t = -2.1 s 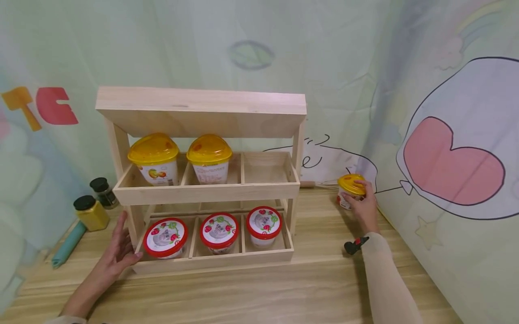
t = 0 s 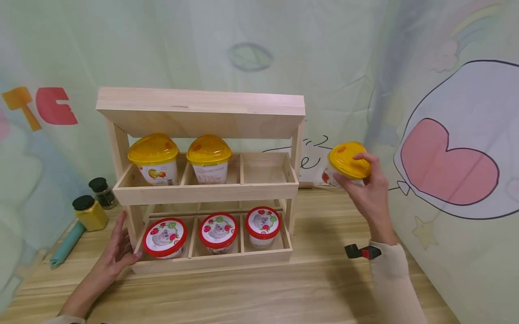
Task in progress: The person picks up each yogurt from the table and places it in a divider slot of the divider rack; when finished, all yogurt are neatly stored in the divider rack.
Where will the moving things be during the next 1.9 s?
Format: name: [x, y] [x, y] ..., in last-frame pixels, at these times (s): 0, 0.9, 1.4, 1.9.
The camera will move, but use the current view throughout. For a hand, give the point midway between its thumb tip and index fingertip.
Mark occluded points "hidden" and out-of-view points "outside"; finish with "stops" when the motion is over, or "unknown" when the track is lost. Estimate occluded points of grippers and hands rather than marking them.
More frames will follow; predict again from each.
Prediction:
yogurt cup with yellow lid: [345, 165] [316, 159] [288, 156] [271, 160]
right hand: [334, 166] [307, 163] [278, 161] [261, 165]

